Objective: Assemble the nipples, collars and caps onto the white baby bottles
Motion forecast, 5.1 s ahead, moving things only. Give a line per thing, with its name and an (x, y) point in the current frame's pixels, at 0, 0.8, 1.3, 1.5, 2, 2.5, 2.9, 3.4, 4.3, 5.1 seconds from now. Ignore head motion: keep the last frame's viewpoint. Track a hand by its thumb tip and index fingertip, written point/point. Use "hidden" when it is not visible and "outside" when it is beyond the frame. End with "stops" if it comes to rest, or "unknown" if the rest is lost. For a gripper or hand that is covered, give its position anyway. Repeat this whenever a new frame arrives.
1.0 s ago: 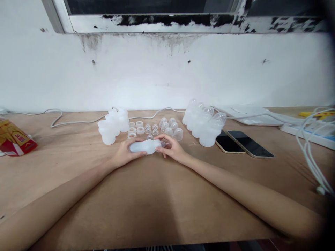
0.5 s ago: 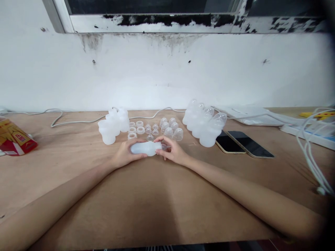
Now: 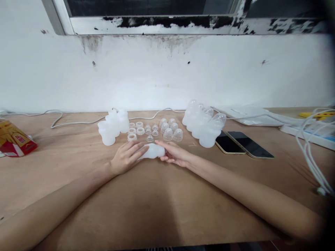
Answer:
white baby bottle: (148, 151) (141, 146) (139, 142) (140, 142) (144, 148) (146, 148) (145, 149) (184, 115) (182, 120) (182, 120)
collar with clear nipple: (162, 151) (155, 140) (151, 135) (151, 135) (157, 143) (158, 142) (157, 142) hidden hidden hidden
clear dome cap: (178, 135) (177, 134) (170, 145) (162, 144) (166, 139) (165, 140) (164, 137) (188, 101) (185, 107) (185, 107)
left hand: (144, 157)/(149, 148) (145, 153)/(139, 142) (142, 148)/(137, 140) (142, 148)/(137, 140) (146, 154)/(143, 143) (147, 154)/(144, 144) (148, 153)/(147, 145) (148, 151)/(148, 146) (148, 156)/(150, 148) (145, 156)/(148, 147)
right hand: (155, 141)/(156, 149) (175, 132)/(174, 127) (166, 146)/(168, 142) (163, 144)/(161, 139) (164, 142)/(165, 133) (161, 147)/(160, 136) (160, 145)/(159, 136) (184, 103)/(190, 95) (157, 142)/(152, 134) (153, 158)/(146, 147)

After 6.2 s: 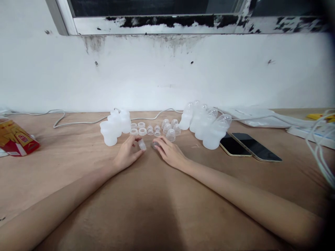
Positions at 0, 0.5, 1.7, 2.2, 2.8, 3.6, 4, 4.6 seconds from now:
translucent collar ring: (142, 145) (143, 147) (148, 150) (147, 150) (150, 151) stops
clear silicone nipple: (155, 145) (158, 143) (151, 148) stops
left hand: (143, 149)/(142, 140) (144, 153)/(144, 142) (149, 156)/(149, 143) (149, 155)/(149, 143) (151, 157)/(150, 143) (149, 152)/(148, 152) (150, 153)/(150, 153) (147, 153)/(148, 152)
right hand: (157, 146)/(152, 143) (157, 147)/(155, 141) (151, 154)/(147, 145) (151, 153)/(147, 154) (152, 147)/(148, 145) (155, 152)/(151, 152) (155, 152)/(154, 152) (153, 153)/(148, 149)

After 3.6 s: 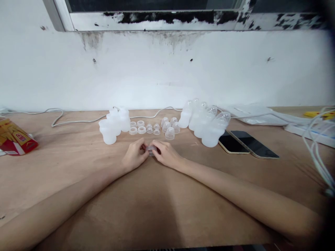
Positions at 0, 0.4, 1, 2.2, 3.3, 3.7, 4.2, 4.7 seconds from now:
white baby bottle: (108, 134) (108, 134) (108, 134) (108, 134) (107, 127) (133, 139) (139, 139) (141, 144)
translucent collar ring: (151, 151) (151, 151) (150, 150) (150, 148) (154, 146) (158, 139) (155, 137) (154, 139)
clear silicone nipple: (151, 149) (151, 148) (150, 148) (150, 147) (154, 145) (158, 138) (156, 134) (159, 137)
left hand: (148, 150)/(148, 151) (150, 152)/(150, 151) (146, 151)/(147, 150) (147, 149)/(147, 147) (119, 130)/(100, 119) (138, 143)/(131, 131) (144, 147)/(142, 135) (144, 150)/(143, 138)
right hand: (154, 150)/(151, 150) (155, 150)/(154, 150) (153, 151)/(147, 148) (153, 149)/(146, 143) (153, 144)/(151, 143) (160, 132)/(154, 134) (159, 134)/(157, 128) (156, 145)/(157, 134)

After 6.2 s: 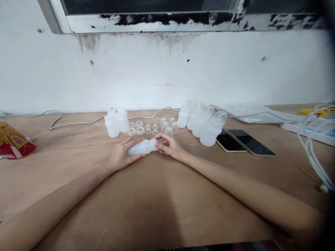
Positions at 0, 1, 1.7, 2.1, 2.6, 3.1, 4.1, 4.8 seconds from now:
white baby bottle: (140, 148) (140, 148) (139, 147) (141, 148) (141, 148) (142, 149) (137, 139) (140, 144)
translucent collar ring: (154, 144) (154, 145) (153, 145) (155, 146) (155, 146) (156, 147) (148, 134) (153, 140)
clear silicone nipple: (159, 143) (159, 144) (158, 144) (159, 145) (160, 146) (160, 147) (153, 131) (157, 138)
clear dome cap: (169, 132) (169, 132) (169, 132) (169, 132) (169, 132) (169, 132) (159, 142) (160, 138)
left hand: (144, 155)/(144, 140) (144, 156)/(144, 141) (143, 154)/(142, 140) (143, 155)/(144, 141) (145, 155)/(144, 142) (146, 156)/(145, 143) (141, 143)/(138, 136) (144, 149)/(141, 138)
right hand: (155, 145)/(155, 143) (154, 149)/(152, 142) (152, 151)/(149, 141) (152, 146)/(158, 151) (157, 142)/(153, 144) (153, 150)/(154, 145) (161, 139)/(157, 137) (158, 142)/(155, 133)

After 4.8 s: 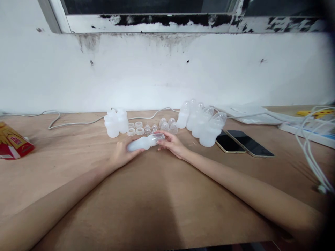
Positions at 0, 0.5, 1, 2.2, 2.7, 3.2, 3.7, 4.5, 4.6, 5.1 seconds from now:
white baby bottle: (139, 144) (139, 146) (140, 147) (184, 125) stops
clear dome cap: (160, 138) (159, 140) (160, 139) (189, 110) stops
translucent collar ring: (140, 131) (140, 131) (140, 131) (140, 131) (140, 131) (140, 131) (140, 131) (147, 150) (146, 150) (140, 141)
clear silicone nipple: (154, 132) (154, 132) (154, 132) (154, 132) (154, 132) (154, 132) (155, 131) (157, 147) (156, 145) (155, 142)
left hand: (143, 149)/(141, 139) (144, 151)/(141, 141) (144, 150)/(143, 144) (148, 158)/(150, 149) (149, 158)/(150, 149) (149, 163)/(152, 148) (143, 146)/(145, 137) (149, 154)/(148, 153) (149, 154)/(147, 152) (142, 146)/(142, 136)
right hand: (158, 143)/(155, 133) (157, 145)/(153, 135) (156, 147)/(152, 136) (185, 120)/(190, 105) (184, 119)/(189, 102) (153, 155)/(147, 145) (153, 140)/(154, 129) (156, 146)/(155, 145) (156, 148)/(155, 144) (157, 145)/(154, 140)

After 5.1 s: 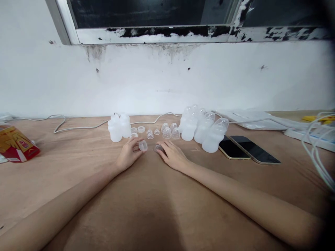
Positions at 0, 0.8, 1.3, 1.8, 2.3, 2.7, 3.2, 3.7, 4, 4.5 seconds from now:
translucent collar ring: (143, 146) (151, 150) (154, 152) (155, 151) (153, 154) stops
clear silicone nipple: (158, 147) (153, 148) (155, 151) (155, 150) (153, 151) stops
left hand: (145, 150)/(145, 140) (156, 157)/(156, 147) (156, 158)/(157, 145) (153, 153)/(153, 152) (150, 153)/(150, 153) (152, 152)/(152, 152) (151, 151)/(150, 151) (151, 154)/(151, 152) (150, 156)/(152, 153) (148, 159)/(151, 154)
right hand: (160, 150)/(156, 145) (159, 153)/(148, 147) (156, 149)/(153, 144) (155, 152)/(153, 149) (156, 151)/(151, 151) (155, 150)/(151, 150) (155, 152)/(151, 149) (155, 154)/(150, 150) (154, 155)/(152, 152) (157, 155)/(152, 151)

